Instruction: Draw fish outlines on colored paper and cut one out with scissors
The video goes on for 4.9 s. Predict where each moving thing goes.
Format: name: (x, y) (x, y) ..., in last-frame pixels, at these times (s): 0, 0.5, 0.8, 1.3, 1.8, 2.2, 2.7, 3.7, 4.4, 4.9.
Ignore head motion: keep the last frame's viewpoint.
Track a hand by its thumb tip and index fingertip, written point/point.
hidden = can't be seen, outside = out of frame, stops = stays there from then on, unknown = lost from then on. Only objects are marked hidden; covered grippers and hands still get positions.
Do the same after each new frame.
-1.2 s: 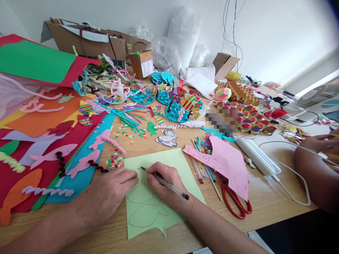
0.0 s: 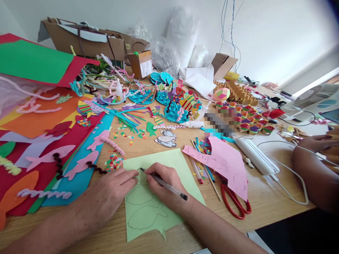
clear pen with black ends: (164, 183) (164, 184) (165, 183) (165, 183) (165, 183) (166, 183) (176, 191) (166, 195) (167, 195) (169, 195)
left hand: (120, 184)/(139, 183) (122, 184)/(139, 183) (121, 184)/(139, 183) (121, 183)/(139, 183) (120, 185)/(139, 183) (121, 185)/(140, 182) (118, 185)/(136, 183) (117, 185)/(135, 189) stops
right hand: (150, 175)/(146, 177) (151, 176)/(146, 179) (151, 175)/(147, 177) (151, 175)/(147, 178) (151, 176)/(147, 179) (151, 176)/(148, 178) (157, 186)/(154, 185) (149, 191)/(146, 194) (151, 191)/(148, 194) (152, 191)/(148, 192)

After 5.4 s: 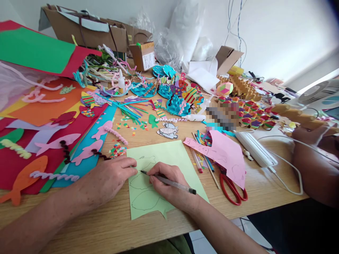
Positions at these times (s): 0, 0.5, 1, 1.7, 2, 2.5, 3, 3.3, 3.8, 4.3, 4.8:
clear pen with black ends: (168, 181) (169, 181) (169, 181) (170, 182) (169, 182) (171, 182) (171, 182) (170, 182) (196, 187) (197, 201) (184, 206)
left hand: (123, 170)/(137, 177) (122, 170)/(138, 176) (123, 170)/(137, 175) (122, 170)/(137, 176) (122, 171)/(137, 176) (122, 170)/(137, 177) (122, 169)/(137, 176) (122, 170)/(137, 177) (122, 170)/(137, 175) (125, 176)/(136, 185) (122, 179)/(135, 189)
right hand: (153, 178)/(149, 180) (153, 177)/(150, 180) (154, 178)/(150, 180) (155, 177)/(151, 181) (154, 177)/(151, 180) (155, 177)/(151, 180) (157, 178)/(154, 180) (156, 177)/(152, 180) (174, 176)/(171, 177) (176, 185)/(174, 187) (165, 193)/(159, 191)

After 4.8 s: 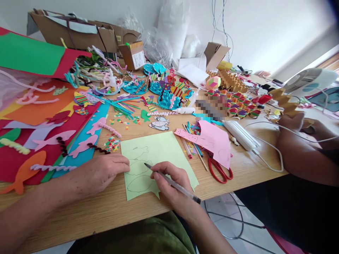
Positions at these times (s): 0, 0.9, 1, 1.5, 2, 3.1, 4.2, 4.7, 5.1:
clear pen with black ends: (172, 183) (155, 184) (155, 184) (155, 184) (155, 184) (160, 183) (162, 183) (166, 181) (157, 178)
right hand: (156, 174)/(151, 173) (145, 176)/(139, 177) (144, 176)/(139, 177) (144, 176)/(138, 177) (144, 176)/(138, 177) (151, 173)/(145, 174) (152, 173)/(148, 172) (153, 172)/(149, 170) (145, 173)/(139, 173)

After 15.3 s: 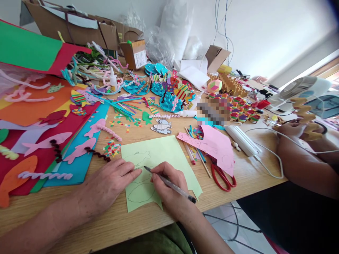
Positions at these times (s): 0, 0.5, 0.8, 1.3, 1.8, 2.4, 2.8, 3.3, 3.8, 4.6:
clear pen with black ends: (169, 183) (168, 185) (168, 185) (168, 185) (169, 185) (172, 184) (187, 188) (176, 195) (167, 195) (167, 195)
left hand: (125, 175)/(141, 172) (127, 174)/(141, 171) (127, 175)/(141, 172) (126, 176)/(141, 172) (127, 175)/(141, 172) (127, 174)/(142, 172) (119, 172)/(135, 177) (119, 177)/(132, 189) (122, 178)/(134, 189) (122, 179)/(134, 190)
right hand: (155, 176)/(151, 177) (155, 177)/(150, 178) (154, 176)/(150, 178) (154, 177)/(150, 179) (156, 176)/(151, 178) (157, 175)/(154, 177) (168, 178)/(165, 178) (156, 189)/(153, 191) (150, 190)/(147, 193) (150, 191)/(146, 193)

